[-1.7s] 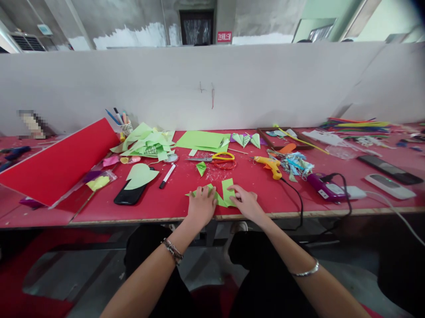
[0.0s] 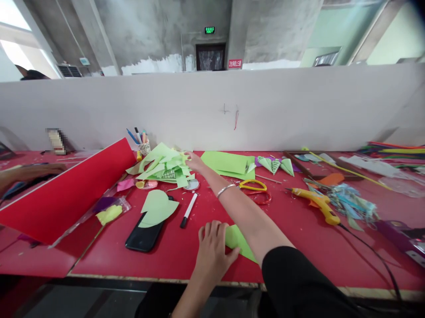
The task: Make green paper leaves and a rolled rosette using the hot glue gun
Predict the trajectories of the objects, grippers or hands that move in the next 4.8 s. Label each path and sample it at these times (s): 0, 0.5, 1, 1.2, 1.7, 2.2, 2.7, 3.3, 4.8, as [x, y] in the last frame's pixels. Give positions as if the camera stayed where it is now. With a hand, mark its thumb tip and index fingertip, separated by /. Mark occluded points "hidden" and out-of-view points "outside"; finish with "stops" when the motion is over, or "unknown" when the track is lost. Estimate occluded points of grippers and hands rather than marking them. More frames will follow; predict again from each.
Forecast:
green origami paper square: [236, 239] [238, 232] [246, 256] [253, 259] [247, 246] [243, 246] [241, 246] [245, 245] [245, 249]
left hand: [232, 245]/[227, 228] [232, 247]/[235, 244] [243, 296]/[246, 261] [243, 280]/[246, 271] [236, 255]/[231, 253] [231, 250]/[228, 250] [226, 253]/[229, 243] [245, 255]/[250, 240] [224, 264]/[244, 238]
right hand: [185, 162]/[182, 156] [247, 242]/[235, 221] [268, 259]/[255, 262] [272, 274]/[259, 264] [258, 246]/[262, 252] [252, 240]/[259, 244] [252, 239]/[257, 240] [253, 239]/[256, 239] [250, 280]/[240, 264]

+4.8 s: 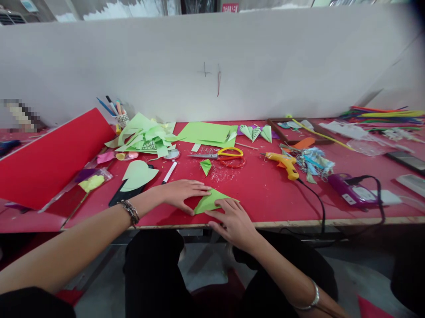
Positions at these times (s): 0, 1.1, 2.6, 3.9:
green origami paper square: [211, 201] [217, 199] [206, 219] [218, 197]
left hand: [194, 213]/[212, 194] [215, 208]/[217, 179] [217, 199]/[214, 202] [219, 201]/[221, 191]
right hand: [211, 221]/[206, 213] [227, 205]/[223, 192] [224, 201]/[226, 208] [238, 195]/[235, 180]

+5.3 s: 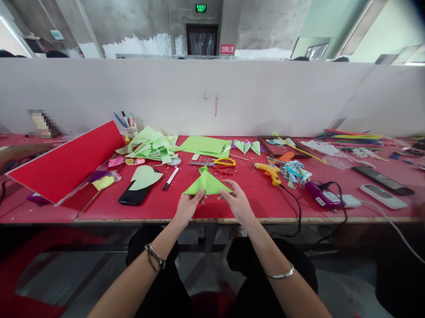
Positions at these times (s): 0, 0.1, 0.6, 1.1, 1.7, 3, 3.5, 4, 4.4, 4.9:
green origami paper square: [207, 184] [209, 184] [211, 186] [209, 194] [209, 194] [207, 193] [212, 191] [210, 192] stops
left hand: [206, 190]/[205, 198] [208, 191]/[207, 196] [210, 196]/[209, 201] [209, 204]/[213, 196] [207, 202]/[208, 205] [212, 202]/[213, 196] [207, 197]/[211, 192] [214, 200]/[212, 200] [218, 204]/[216, 205] [214, 205]/[213, 207]
right hand: [219, 191]/[220, 185] [216, 191]/[216, 192] [215, 195]/[215, 199] [210, 203]/[208, 203] [213, 204]/[208, 208] [215, 196]/[214, 197] [221, 193]/[219, 193] [216, 199]/[214, 198] [218, 197]/[217, 197] [216, 202]/[214, 202]

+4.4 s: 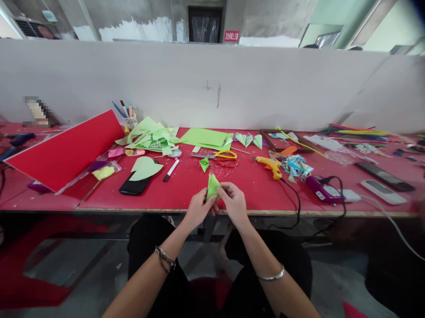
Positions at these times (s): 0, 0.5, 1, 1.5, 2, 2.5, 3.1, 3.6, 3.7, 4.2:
left hand: [218, 195]/[217, 197] [215, 196]/[213, 199] [216, 202]/[216, 191] [215, 191]/[214, 188] [216, 192]/[214, 186] [215, 187]/[201, 172] [217, 188]/[215, 196] [216, 189]/[207, 198] [216, 190]/[207, 199] [216, 189]/[211, 198]
right hand: [219, 189]/[218, 189] [216, 194]/[214, 194] [220, 191]/[218, 189] [218, 191]/[225, 182] [217, 190]/[217, 187] [216, 192]/[216, 187] [218, 195]/[218, 195] [219, 195]/[222, 195] [219, 195]/[223, 193] [220, 194]/[220, 206]

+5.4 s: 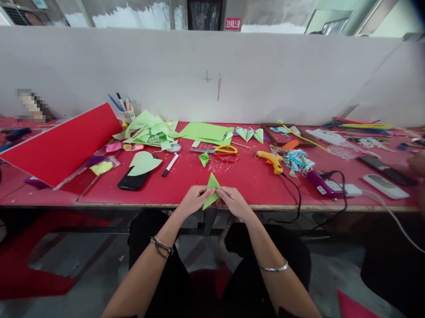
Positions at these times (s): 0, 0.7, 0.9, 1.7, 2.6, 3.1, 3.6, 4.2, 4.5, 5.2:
left hand: [215, 188]/[211, 201] [216, 194]/[207, 203] [214, 191]/[207, 199] [212, 189]/[204, 202] [206, 183]/[202, 193] [210, 184]/[206, 194] [213, 189]/[212, 174] [211, 191]/[215, 173] [211, 189]/[215, 177] [211, 188]/[207, 189]
right hand: [216, 189]/[217, 202] [217, 186]/[221, 200] [217, 182]/[221, 195] [222, 179]/[224, 191] [220, 203]/[213, 187] [216, 191]/[214, 190] [218, 187]/[219, 177] [219, 186]/[222, 167] [220, 187]/[225, 165] [216, 189]/[215, 185]

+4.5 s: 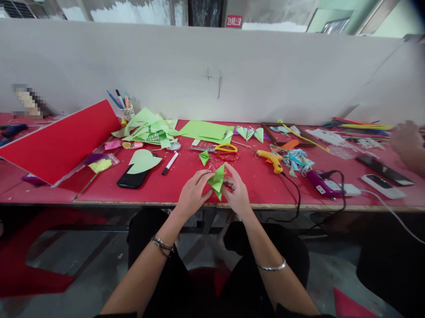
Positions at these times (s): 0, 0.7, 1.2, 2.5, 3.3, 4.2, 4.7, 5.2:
left hand: [211, 188]/[216, 176] [211, 187]/[207, 188] [210, 188]/[204, 190] [217, 190]/[221, 197] [218, 195]/[218, 203] [214, 188]/[211, 200] [214, 189]/[209, 201] [212, 186]/[205, 200]
right hand: [220, 186]/[225, 163] [216, 188]/[215, 183] [218, 185]/[217, 185] [221, 186]/[223, 189] [217, 191]/[220, 197] [215, 185]/[215, 194] [216, 188]/[219, 202] [220, 183]/[219, 197]

